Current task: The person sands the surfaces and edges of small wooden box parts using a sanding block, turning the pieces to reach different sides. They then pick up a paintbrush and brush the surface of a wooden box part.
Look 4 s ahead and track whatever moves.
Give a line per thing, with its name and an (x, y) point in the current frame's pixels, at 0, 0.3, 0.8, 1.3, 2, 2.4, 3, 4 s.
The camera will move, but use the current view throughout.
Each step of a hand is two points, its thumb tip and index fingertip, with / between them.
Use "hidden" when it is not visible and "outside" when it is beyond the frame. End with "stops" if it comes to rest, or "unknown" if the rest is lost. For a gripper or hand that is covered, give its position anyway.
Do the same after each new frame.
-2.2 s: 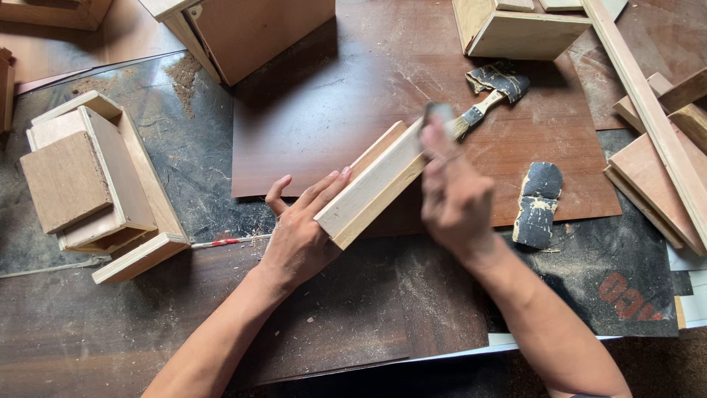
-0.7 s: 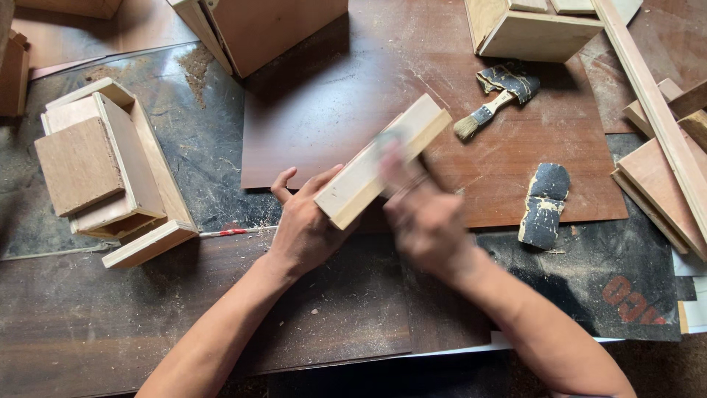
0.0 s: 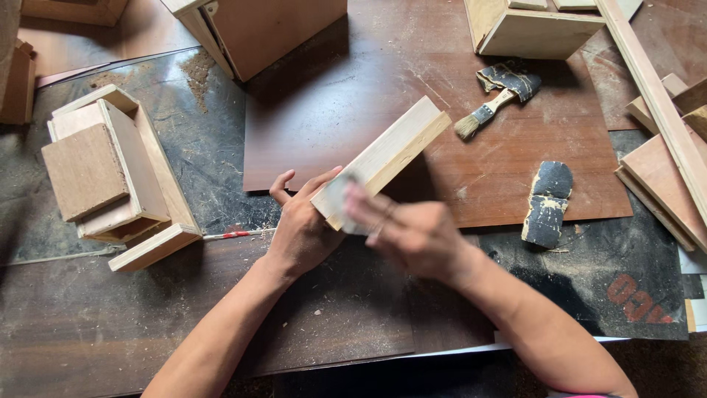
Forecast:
small flat wooden box part: (381, 163) (382, 165) (380, 163) (377, 177) (372, 181) (372, 181) (378, 181) (367, 173)
light gray sandpaper piece: (348, 202) (418, 136) (370, 174) (384, 164) (346, 205) (395, 155) (335, 229) (350, 207)
left hand: (353, 223)/(355, 201) (358, 216)/(358, 188) (353, 217)/(350, 187) (351, 225)/(345, 181) (349, 223)/(351, 199) stops
right hand: (371, 228)/(352, 202) (415, 173)/(409, 136) (380, 216)/(365, 185) (395, 195)/(383, 162) (368, 239)/(349, 208) (402, 200)/(393, 160) (354, 258)/(335, 234) (371, 229)/(356, 204)

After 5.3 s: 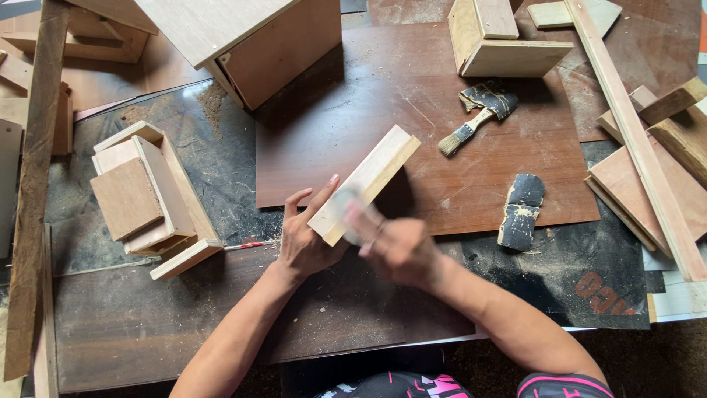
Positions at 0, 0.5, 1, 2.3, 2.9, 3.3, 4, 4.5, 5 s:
small flat wooden box part: (363, 185) (372, 189) (372, 188) (371, 192) (373, 186) (373, 186) (338, 166) stops
light gray sandpaper piece: (350, 210) (338, 234) (334, 239) (364, 184) (334, 223) (330, 226) (421, 169) stops
paintbrush with orange-tipped handle: (468, 128) (468, 128) (468, 128) (468, 128) (468, 128) (468, 128) (468, 128) (465, 134) (421, 89)
left hand: (353, 231)/(350, 204) (358, 238)/(351, 214) (356, 240)/(352, 214) (354, 236)/(353, 212) (353, 233)/(346, 212) (350, 234)/(346, 211) (304, 192)/(312, 198) (302, 184)/(315, 205) (294, 188)/(310, 197)
right hand: (364, 242)/(355, 212) (361, 257)/(347, 229) (355, 265)/(339, 239) (363, 261)/(360, 203) (352, 283)/(335, 234) (356, 283)/(336, 228) (467, 131)/(464, 125) (479, 137)/(471, 129) (445, 97)/(441, 83)

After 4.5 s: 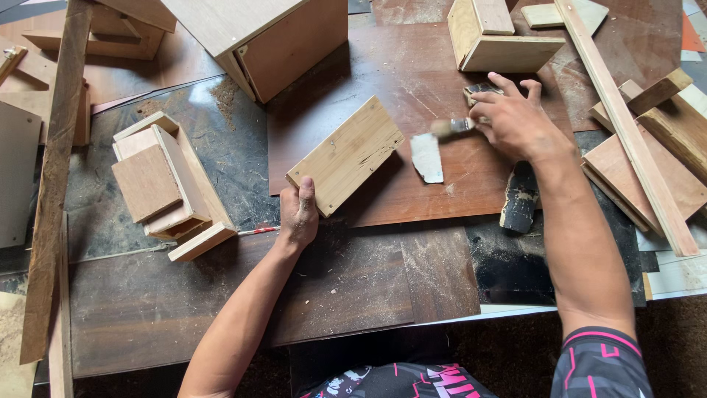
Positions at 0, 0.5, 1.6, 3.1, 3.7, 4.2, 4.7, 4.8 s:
small flat wooden box part: (345, 156) (341, 158) (336, 160) (336, 163) (331, 169) (337, 181) stops
paintbrush with orange-tipped handle: (466, 125) (427, 76) (419, 117) (391, 79) (386, 123) (383, 91) (367, 109) (365, 109)
left hand: (309, 175)/(321, 198) (301, 179)/(316, 190) (295, 184)/(313, 191) (295, 189)/(311, 194) (262, 178)/(293, 169) (249, 180)/(305, 199) stops
right hand: (478, 131)/(470, 123) (448, 88)/(443, 75) (428, 131)/(421, 117) (403, 80)/(385, 79) (386, 114)/(379, 120) (379, 78)/(383, 86) (356, 98)/(369, 107) (362, 93)/(369, 108)

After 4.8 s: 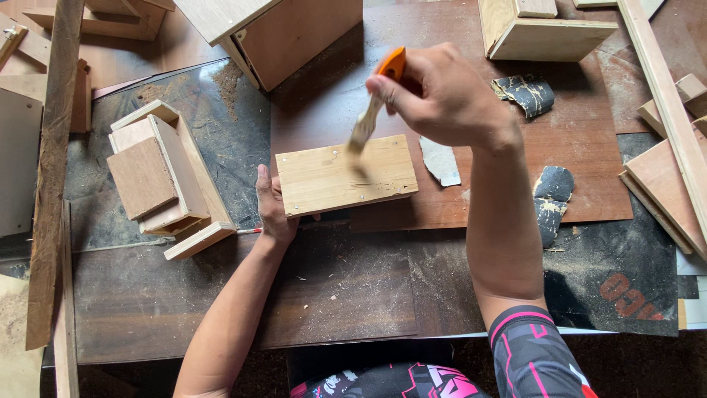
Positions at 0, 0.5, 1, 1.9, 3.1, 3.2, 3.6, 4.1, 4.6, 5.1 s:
paintbrush with orange-tipped handle: (373, 107) (362, 101) (344, 123) (319, 169) (307, 129) (313, 160) (325, 164) (312, 125) (346, 146) (333, 125)
left hand: (256, 170)/(313, 190) (257, 171)/(313, 188) (258, 170)/(315, 181) (260, 169)/(316, 174) (255, 175)/(315, 183) (255, 175)/(316, 182) (255, 175)/(316, 174) (257, 171)/(318, 182) stops
right hand: (373, 86)/(382, 102) (350, 81)/(360, 84) (332, 108)/(348, 115) (309, 158)/(323, 158) (298, 114)/(299, 127) (294, 123)/(310, 151) (304, 139)/(321, 163) (314, 106)/(310, 116) (322, 120)/(350, 146) (331, 109)/(332, 121)

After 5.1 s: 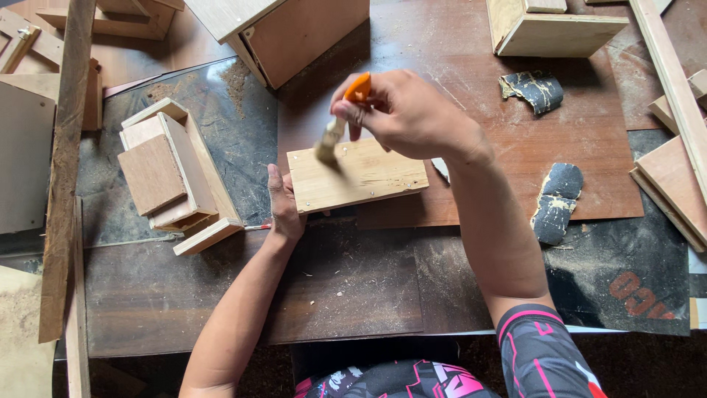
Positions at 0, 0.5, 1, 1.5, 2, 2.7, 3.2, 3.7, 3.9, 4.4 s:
small flat wooden box part: (357, 174) (358, 166) (386, 165) (365, 165) (364, 173) (369, 164) (377, 161) (374, 164) (381, 157) (371, 167)
paintbrush with orange-tipped handle: (340, 122) (371, 121) (392, 119) (345, 128) (351, 157) (348, 120) (429, 88) (376, 136) (454, 54) (375, 120)
left hand: (268, 170)/(325, 178) (280, 179)/(300, 197) (338, 184)/(317, 162) (326, 175)/(323, 164) (334, 181)/(329, 166) (327, 177)/(327, 165) (329, 185)/(328, 174) (330, 186)/(327, 171) (333, 188)/(330, 174) (337, 189)/(334, 174)
right hand: (338, 106)/(339, 118) (341, 100)/(364, 114) (372, 101)/(388, 123) (347, 128)/(345, 128) (329, 151)/(344, 161) (340, 120)/(343, 134) (434, 50)/(441, 94) (367, 108)/(380, 135) (442, 44)/(450, 70) (367, 95)/(384, 128)

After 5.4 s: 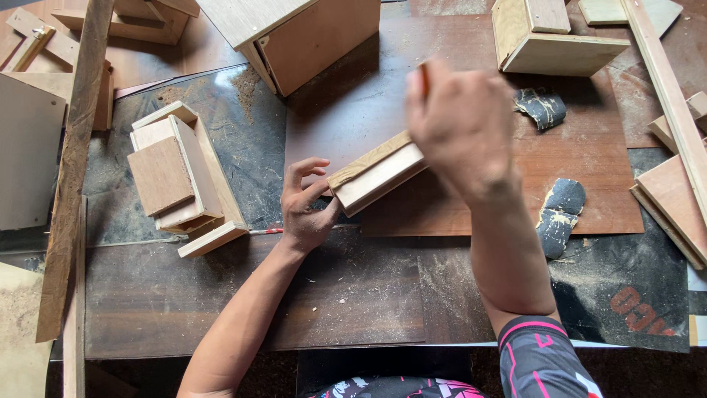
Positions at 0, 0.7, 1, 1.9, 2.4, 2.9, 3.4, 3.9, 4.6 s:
small flat wooden box part: (386, 168) (390, 166) (428, 138) (389, 166) (426, 137) (375, 175) (384, 170) (379, 170) (380, 163)
paintbrush with orange-tipped handle: (423, 83) (456, 71) (343, 192) (453, 71) (339, 185) (389, 104) (405, 94) (432, 76) (388, 118)
left hand: (343, 195)/(342, 182) (344, 195)/(342, 183) (349, 198)/(338, 182) (344, 198)/(340, 184) (340, 194)/(335, 180) (340, 196)/(339, 182) (342, 197)/(341, 183) (338, 194)/(338, 179) (332, 184)/(330, 166)
right hand: (422, 75)/(430, 105) (443, 66)/(455, 85) (325, 175)/(343, 184) (446, 72)/(453, 91) (323, 184)/(328, 184) (391, 99)/(403, 110) (385, 76)/(379, 74) (367, 181)/(412, 126) (381, 75)/(403, 109)

